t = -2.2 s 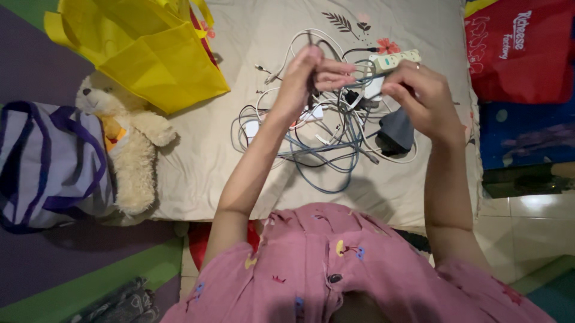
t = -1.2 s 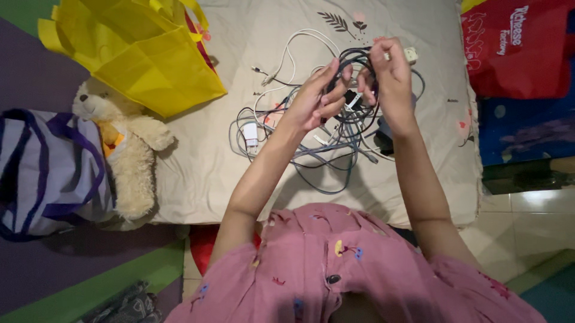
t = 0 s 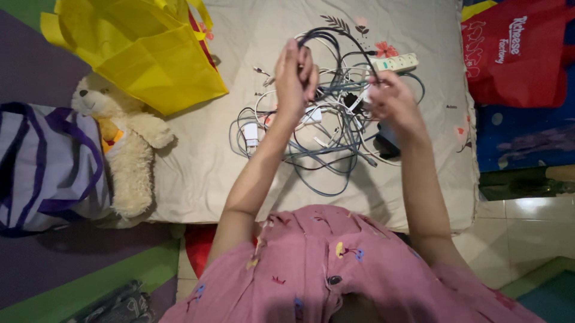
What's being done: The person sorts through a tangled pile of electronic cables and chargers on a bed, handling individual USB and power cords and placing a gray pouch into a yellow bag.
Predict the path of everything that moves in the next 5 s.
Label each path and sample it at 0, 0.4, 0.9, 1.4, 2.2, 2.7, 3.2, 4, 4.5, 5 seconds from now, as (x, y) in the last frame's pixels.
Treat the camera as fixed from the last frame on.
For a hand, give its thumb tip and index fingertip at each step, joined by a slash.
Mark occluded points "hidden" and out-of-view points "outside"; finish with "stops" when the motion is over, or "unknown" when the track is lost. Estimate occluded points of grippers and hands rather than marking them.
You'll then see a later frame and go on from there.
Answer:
black charger with cable: (322, 61) (339, 79) (316, 68) (338, 70) (349, 89) (360, 82) (350, 92) (315, 64) (343, 88) (351, 100)
left hand: (290, 42)/(305, 63) (317, 62)/(318, 85) (288, 46)/(300, 60) (331, 57)/(337, 64) (334, 73)/(334, 95) (336, 63)/(350, 79) (348, 74)/(350, 93) (296, 49)/(304, 62) (341, 72)/(352, 83) (339, 76)/(337, 97)
right hand: (375, 87)/(373, 78) (464, 51)/(465, 53) (422, 75)/(430, 71) (361, 111)/(366, 104) (361, 94)/(355, 97) (388, 60)/(376, 71) (363, 77)/(360, 80) (398, 84)/(405, 83) (346, 114)/(353, 109) (360, 106)/(371, 80)

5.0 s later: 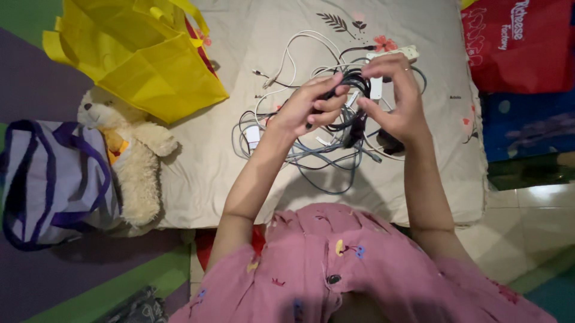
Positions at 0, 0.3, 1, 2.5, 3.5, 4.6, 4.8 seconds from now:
black charger with cable: (349, 97) (340, 85) (349, 85) (356, 73) (356, 77) (356, 99) (358, 97)
left hand: (335, 73)/(334, 94) (317, 61)/(320, 79) (323, 71)/(334, 86) (321, 86)/(325, 81) (331, 87)/(334, 81) (340, 82)/(342, 91) (349, 92)/(347, 104)
right hand: (358, 102)/(367, 76) (353, 125)/(349, 104) (372, 89)/(360, 80) (361, 72)/(365, 58) (363, 84)/(362, 66) (378, 103)/(365, 105) (373, 97)/(368, 92)

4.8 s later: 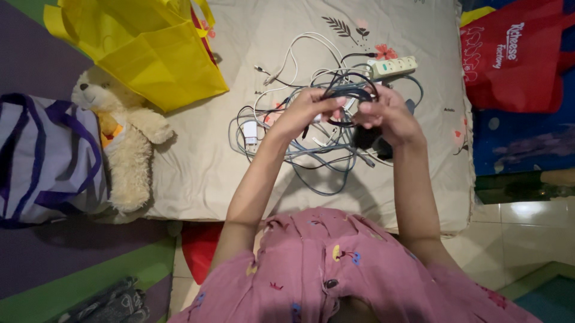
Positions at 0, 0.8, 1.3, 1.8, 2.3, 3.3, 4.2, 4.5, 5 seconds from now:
black charger with cable: (350, 104) (358, 94) (366, 91) (361, 91) (364, 90) (366, 82) (357, 88) (352, 82) (322, 84)
left hand: (342, 98)/(339, 110) (344, 90)/(351, 96) (343, 94)/(342, 72) (337, 97)/(340, 71) (341, 95)/(337, 89) (348, 76)/(342, 74) (337, 88)/(343, 97) (324, 83)/(333, 89) (302, 74)/(310, 83)
right hand: (365, 106)/(361, 100) (369, 88)/(367, 95) (391, 73)/(384, 86) (381, 75)/(376, 86) (380, 73)/(379, 84) (377, 77)/(374, 83) (398, 62)/(377, 80) (387, 63)/(377, 74) (346, 77)/(335, 79)

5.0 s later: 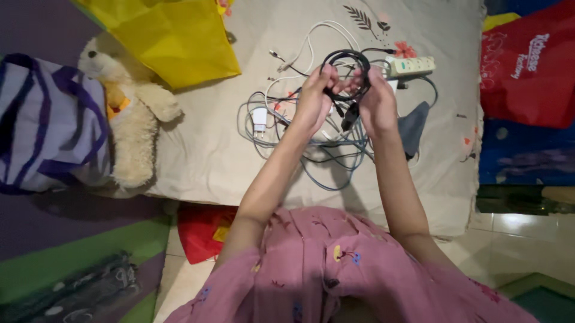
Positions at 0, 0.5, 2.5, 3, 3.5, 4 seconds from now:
black charger with cable: (346, 79) (309, 69) outside (206, 1) (174, 14) (183, 30)
yellow tote bag: (164, 38) (164, 38) (164, 38) outside outside outside
left hand: (326, 66)/(334, 77) (288, 50)/(295, 64) outside outside outside outside
right hand: (371, 74)/(360, 75) (321, 120)/(321, 104) outside (193, 2)/outside (161, 0)/outside (176, 30)/(182, 10)

